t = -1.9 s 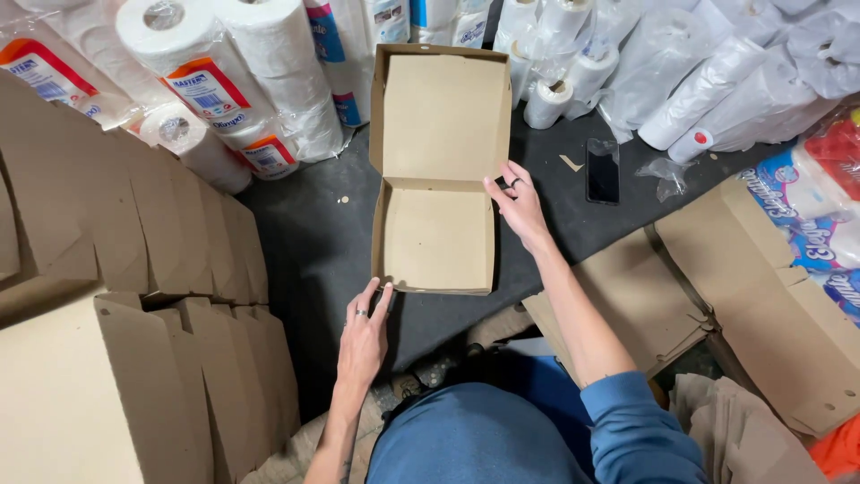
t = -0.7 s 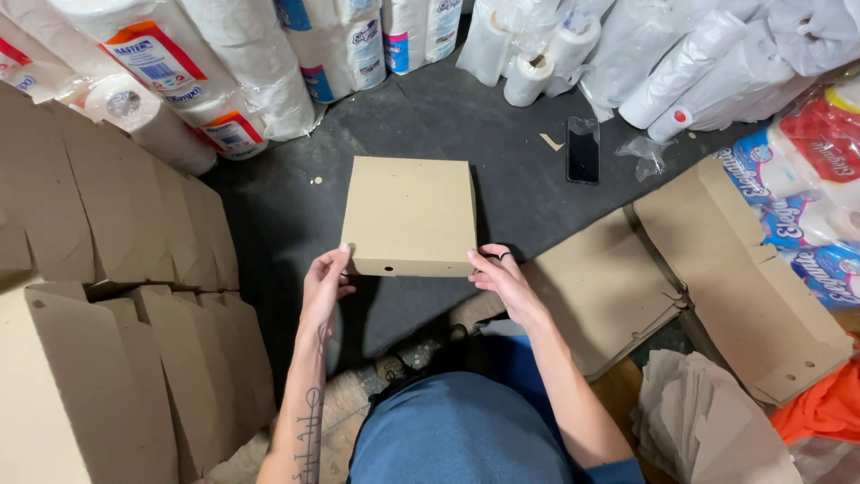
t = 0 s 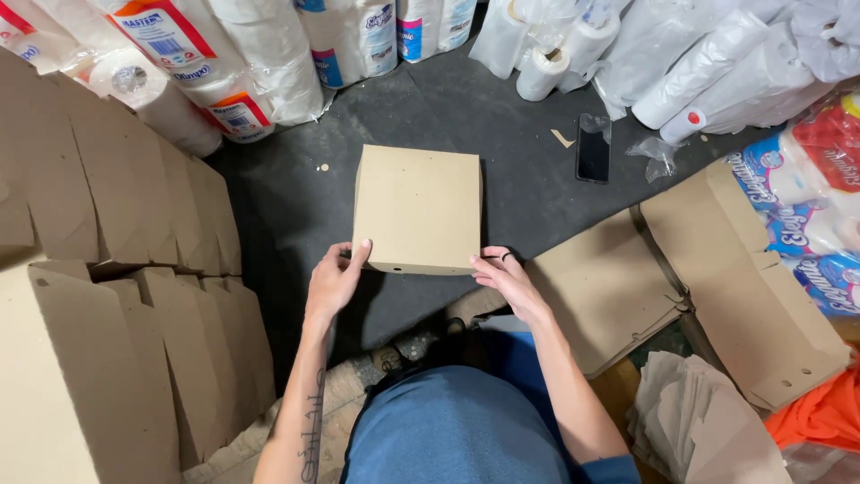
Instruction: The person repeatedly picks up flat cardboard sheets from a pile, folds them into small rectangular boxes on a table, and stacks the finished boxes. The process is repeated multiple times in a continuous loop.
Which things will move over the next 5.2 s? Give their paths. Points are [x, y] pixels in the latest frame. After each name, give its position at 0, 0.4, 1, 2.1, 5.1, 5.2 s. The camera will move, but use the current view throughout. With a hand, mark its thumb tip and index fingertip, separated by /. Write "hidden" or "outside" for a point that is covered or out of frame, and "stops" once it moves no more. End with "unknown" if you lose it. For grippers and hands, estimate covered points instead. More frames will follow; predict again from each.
brown cardboard box: [418, 210] [417, 210] [409, 238] outside hidden hidden
brown cardboard box: [739, 280] [739, 280] [739, 280] hidden [830, 255] [813, 244]
left hand: [371, 242]/[356, 250] [372, 248]/[361, 255] [322, 317]/[326, 277] outside [404, 327]/[405, 314] [417, 335]/[413, 310]
right hand: [468, 256]/[483, 253] [462, 259]/[479, 252] [455, 299]/[460, 257] [79, 472]/[74, 357] outside/[840, 289] outside/[854, 273]

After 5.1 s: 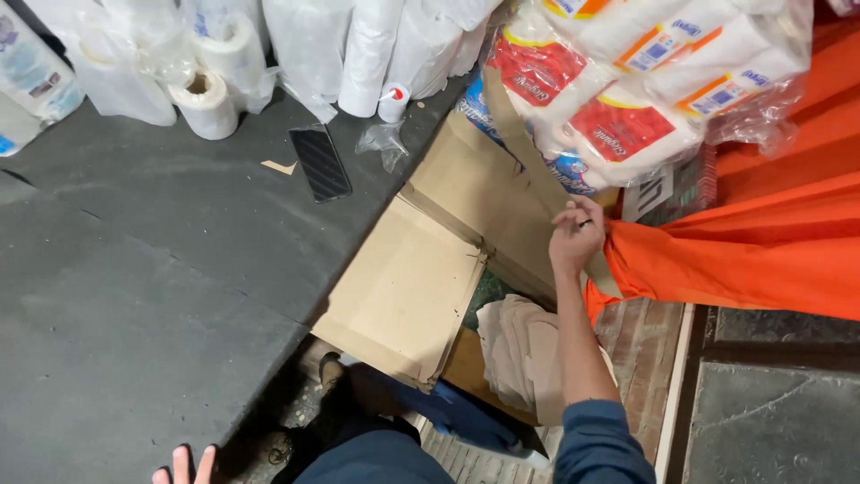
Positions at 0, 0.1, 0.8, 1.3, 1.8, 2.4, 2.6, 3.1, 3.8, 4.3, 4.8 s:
brown cardboard box: [544, 181] [524, 187] [27, 315] [87, 351] [114, 330] [102, 324] [95, 327] [103, 313] [172, 300] [163, 310] [158, 303]
left hand: [216, 465]/[210, 449] [233, 469]/[211, 446] outside/[193, 460] outside/[168, 466] [152, 400]/[146, 389] [147, 379]/[127, 378] [158, 372]/[114, 371] [179, 365]/[140, 360] [265, 401]/[232, 369] outside/[133, 473] outside
right hand: [570, 215]/[555, 218] [571, 203]/[549, 214] [80, 444]/[83, 462] [147, 453]/[101, 422] [193, 355]/[215, 354] [192, 351]/[199, 345] [191, 355]/[194, 330] [220, 358]/[217, 352] [233, 343]/[242, 346] [205, 379]/[195, 377] [124, 416]/[143, 408]

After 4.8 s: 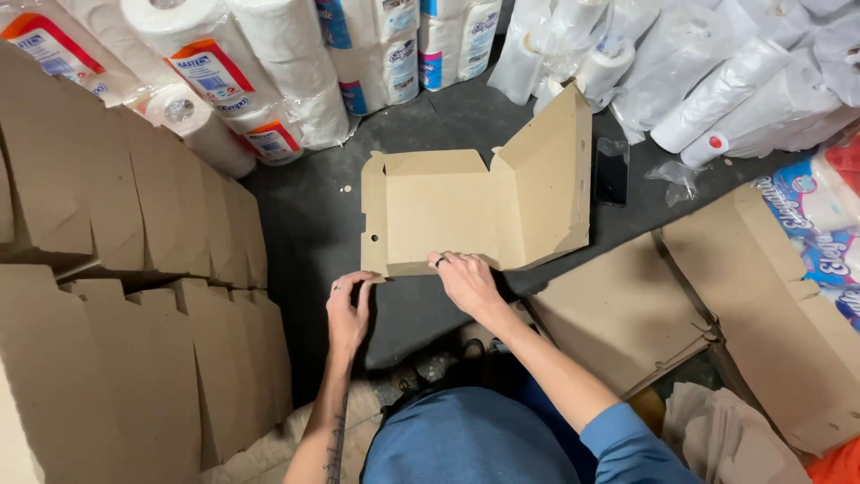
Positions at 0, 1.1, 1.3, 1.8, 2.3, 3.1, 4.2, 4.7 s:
brown cardboard box: [490, 208] [495, 207] [483, 220] [465, 229] [430, 218] [396, 206] [454, 216] [448, 219]
left hand: [368, 283]/[373, 280] [409, 279]/[399, 278] [423, 305]/[408, 309] [424, 332]/[446, 321] [452, 309]/[440, 297] [467, 269]/[452, 271] [432, 281]/[432, 283] [424, 278]/[416, 281]
right hand: [433, 266]/[439, 270] [447, 285]/[430, 276] [443, 324]/[462, 324] [530, 309]/[531, 284] [531, 255]/[534, 232] [506, 277]/[511, 277] [542, 271]/[555, 274] [453, 278]/[457, 275]

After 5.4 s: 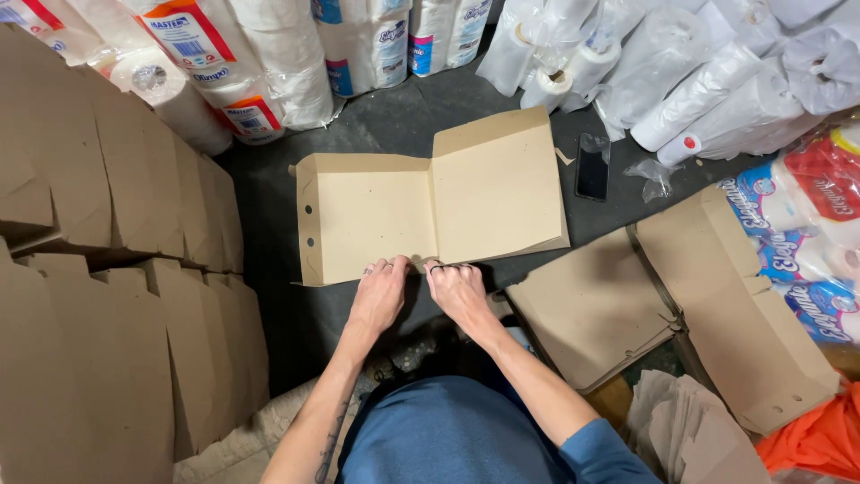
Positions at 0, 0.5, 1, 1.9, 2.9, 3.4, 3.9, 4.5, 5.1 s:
brown cardboard box: [433, 204] [433, 192] [436, 193] [414, 175] [409, 167] [406, 168] [406, 165] [406, 165] [412, 192]
left hand: [405, 274]/[405, 271] [359, 311]/[379, 290] [373, 302]/[385, 292] [425, 297]/[442, 284] [343, 296]/[359, 284] [343, 277]/[345, 278] [359, 279]/[364, 278] [349, 296]/[364, 283] [351, 287]/[360, 274]
right hand: [431, 271]/[440, 283] [455, 257]/[457, 254] [455, 256]/[461, 256] [469, 297]/[458, 268] [452, 275]/[450, 263] [450, 277]/[454, 277] [448, 276]/[458, 281] [448, 205]/[463, 177] [470, 209]/[477, 188]

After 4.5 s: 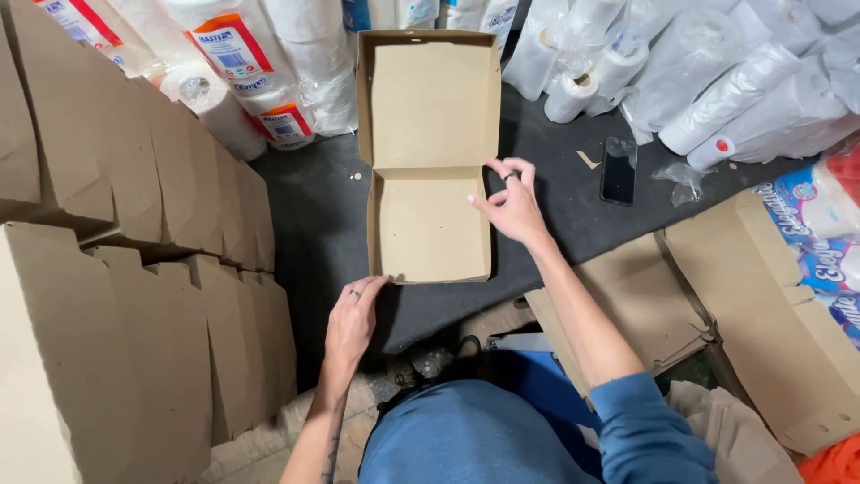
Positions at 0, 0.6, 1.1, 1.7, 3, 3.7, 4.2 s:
brown cardboard box: [429, 167] [435, 193] [428, 222] [426, 226] outside outside outside
left hand: [372, 295]/[386, 282] [374, 285]/[383, 272] [355, 241]/[361, 249] [384, 266]/[368, 267] [340, 373]/[332, 345] [376, 334]/[370, 337] [378, 347]/[363, 362]
right hand: [470, 206]/[485, 178] [491, 210]/[498, 189] [495, 238]/[497, 241] [476, 262]/[489, 255] [16, 453]/[101, 237] outside outside

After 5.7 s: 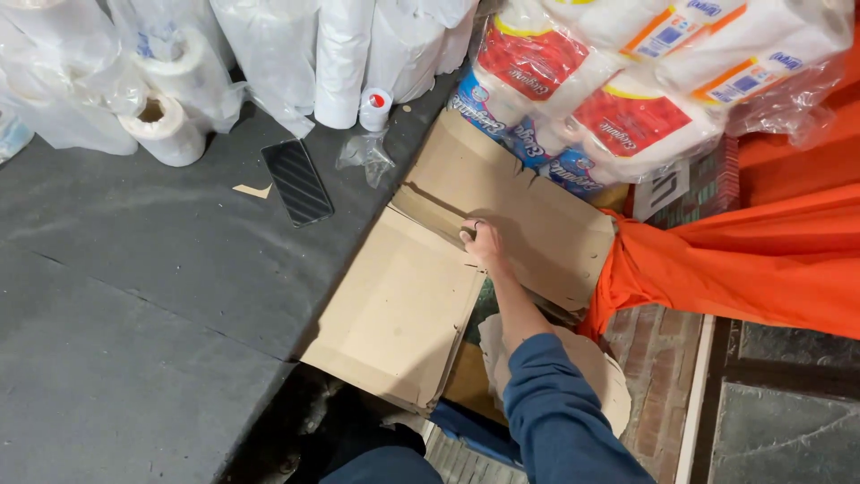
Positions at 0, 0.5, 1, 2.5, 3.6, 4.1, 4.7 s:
brown cardboard box: [511, 215] [547, 204] [238, 182] [34, 471] [66, 410] [112, 368] [68, 413]
right hand: [463, 233]/[462, 225] [545, 221]/[538, 224] [360, 300]/[345, 314] [179, 442]/[191, 442] [206, 402]/[221, 404] [224, 367]/[221, 369] [111, 461]/[152, 453]

